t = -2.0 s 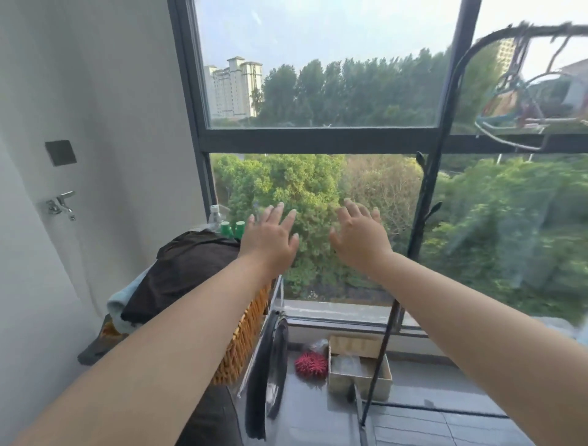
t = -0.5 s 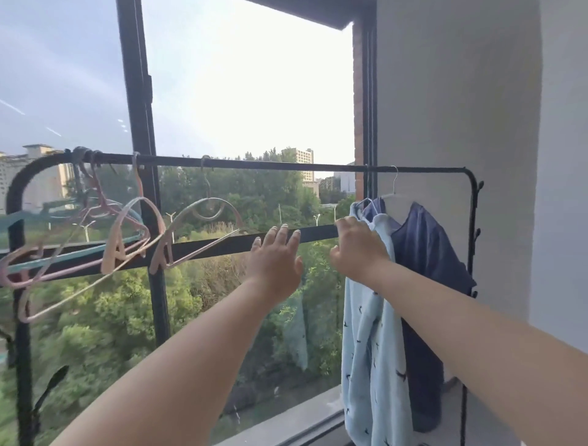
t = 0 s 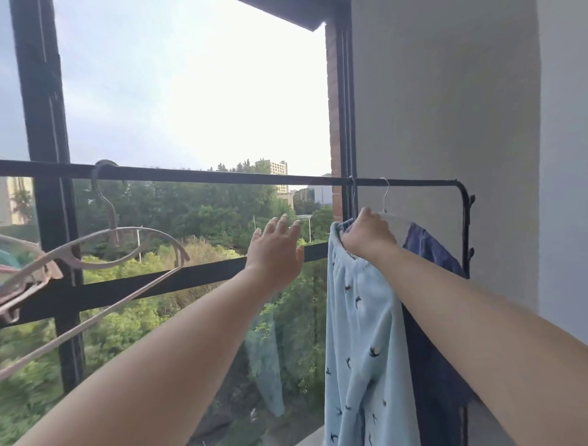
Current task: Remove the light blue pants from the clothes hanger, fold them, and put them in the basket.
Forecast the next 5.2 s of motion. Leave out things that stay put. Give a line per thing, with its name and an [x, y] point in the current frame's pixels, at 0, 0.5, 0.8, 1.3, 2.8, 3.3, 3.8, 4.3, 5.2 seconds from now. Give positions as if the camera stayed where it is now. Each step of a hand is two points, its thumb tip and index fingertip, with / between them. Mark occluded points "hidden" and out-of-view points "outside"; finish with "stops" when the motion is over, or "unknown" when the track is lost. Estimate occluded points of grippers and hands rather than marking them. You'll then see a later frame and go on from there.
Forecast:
light blue bird-print pants: [366, 345] [368, 317] [374, 327] [376, 401] outside outside outside outside outside
dark blue wire hanger: [352, 219] [350, 219] [343, 201] [324, 238] outside outside outside outside [149, 387]
left hand: [302, 244]/[297, 216] [311, 229]/[302, 208] [295, 239]/[284, 216] [243, 292]/[219, 261] outside outside outside outside outside
right hand: [347, 227]/[363, 216] [352, 222]/[355, 223] [347, 213]/[347, 218] [335, 246]/[356, 254] outside outside outside outside/[222, 433] [192, 442]/[170, 398]

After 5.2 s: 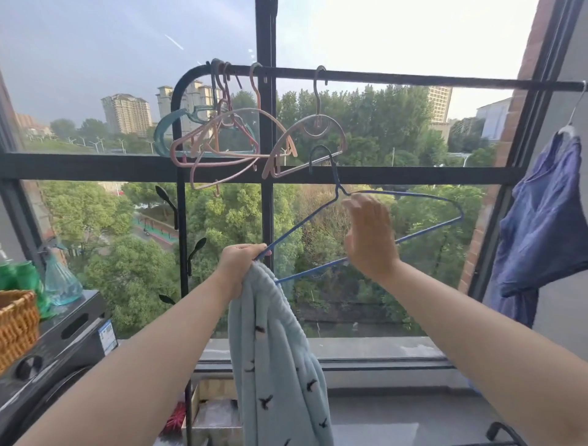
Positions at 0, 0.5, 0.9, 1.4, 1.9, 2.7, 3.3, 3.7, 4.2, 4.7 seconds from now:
light blue bird-print pants: [276, 368] [290, 356] [301, 356] [278, 353] [262, 339] [304, 273] [312, 268] [300, 294] [285, 353] [167, 430]
dark blue wire hanger: [340, 193] [388, 216] [379, 210] [355, 203] [374, 201] [400, 94] [372, 118] [364, 121] [364, 121] hidden
left hand: [267, 245]/[270, 255] [302, 243]/[300, 251] [289, 248]/[290, 260] [262, 244]/[269, 252] [279, 225]/[273, 241] [313, 199]/[310, 197] [318, 190]/[319, 188] [308, 195]/[310, 192] [290, 228]/[292, 223] [107, 311]/[97, 300]
right hand: [356, 227]/[346, 205] [288, 291]/[310, 289] [302, 269]/[312, 272] [355, 240]/[354, 226] [412, 208]/[402, 206] [430, 95]/[419, 103] [391, 118]/[388, 120] [378, 156]/[375, 129] [296, 263]/[282, 256] [140, 307]/[146, 310]

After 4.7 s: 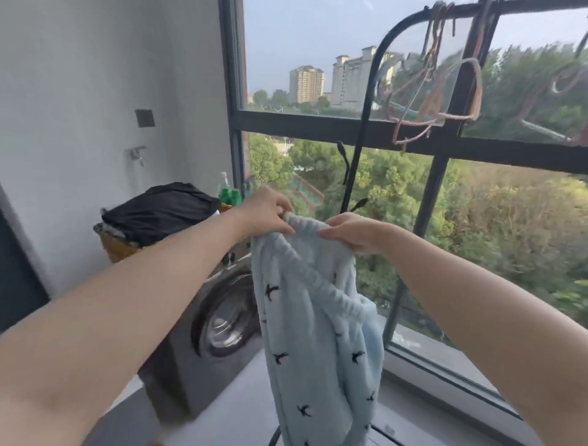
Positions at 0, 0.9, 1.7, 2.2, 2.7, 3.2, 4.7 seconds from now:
light blue bird-print pants: [317, 336] [105, 309] [135, 263] [93, 264] [28, 273] [19, 262] [38, 229]
left hand: [297, 230]/[292, 220] [16, 221]/[25, 225] [72, 200]/[72, 208] [27, 225]/[39, 219] outside [19, 184]/[24, 189] [21, 170]/[29, 166]
right hand: [316, 236]/[317, 241] [209, 205]/[204, 210] [178, 185]/[176, 181] [134, 194]/[135, 198] [85, 192]/[84, 191] [40, 197]/[43, 199] [60, 161]/[47, 157]

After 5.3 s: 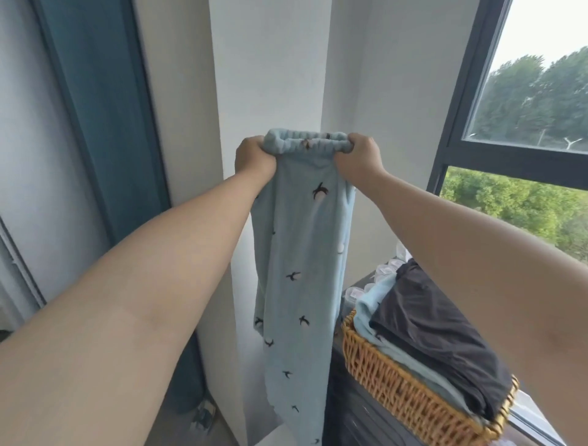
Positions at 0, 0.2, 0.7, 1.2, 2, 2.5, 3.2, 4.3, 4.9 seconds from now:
light blue bird-print pants: [299, 280] [286, 278] [280, 365] outside outside outside outside outside outside
left hand: [272, 147]/[279, 151] [264, 142]/[270, 139] [257, 271]/[260, 260] [284, 412]/[294, 414] outside outside outside outside outside
right hand: [345, 151]/[346, 157] [333, 148]/[332, 154] [326, 266]/[317, 269] [350, 404]/[337, 394] outside outside outside outside outside

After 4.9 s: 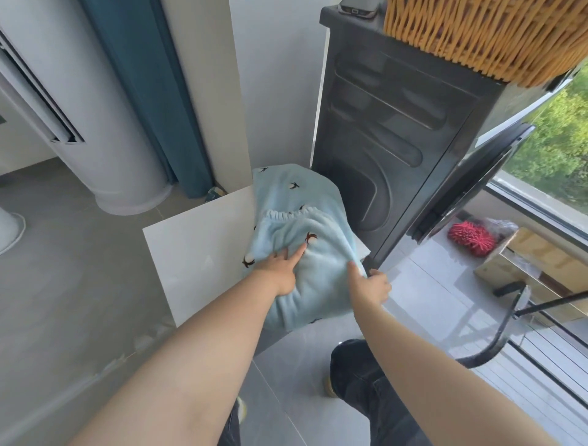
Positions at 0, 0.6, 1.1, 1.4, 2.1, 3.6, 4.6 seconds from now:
light blue bird-print pants: [305, 253] [308, 252] [313, 244] [313, 243] [298, 239] [292, 226] [293, 255]
left hand: [293, 269]/[303, 242] [301, 266]/[306, 246] [308, 317]/[305, 258] [299, 292]/[299, 271] [278, 266]/[277, 269] [269, 192]/[267, 171] [279, 246]/[280, 232]
right hand: [352, 265]/[371, 272] [324, 282]/[322, 285] [339, 269]/[338, 278] [344, 263]/[343, 270] [342, 276]/[330, 262] [306, 190]/[303, 173] [309, 251]/[302, 233]

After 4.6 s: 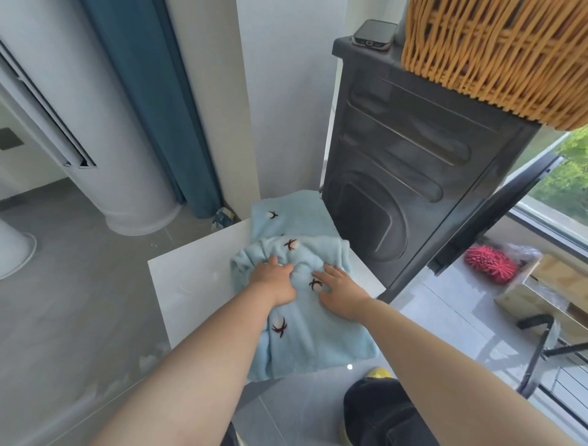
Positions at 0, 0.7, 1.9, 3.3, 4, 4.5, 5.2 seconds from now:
light blue bird-print pants: [303, 294] [303, 312] [299, 284] [297, 280] [299, 153] outside outside
left hand: [288, 284]/[289, 267] [282, 310]/[276, 277] [203, 269]/[206, 272] [268, 272]/[267, 278] [266, 127]/[264, 140] outside outside
right hand: [320, 291]/[313, 269] [332, 424]/[309, 349] [338, 255]/[331, 255] [301, 275]/[307, 254] [330, 131]/[342, 130] outside unknown

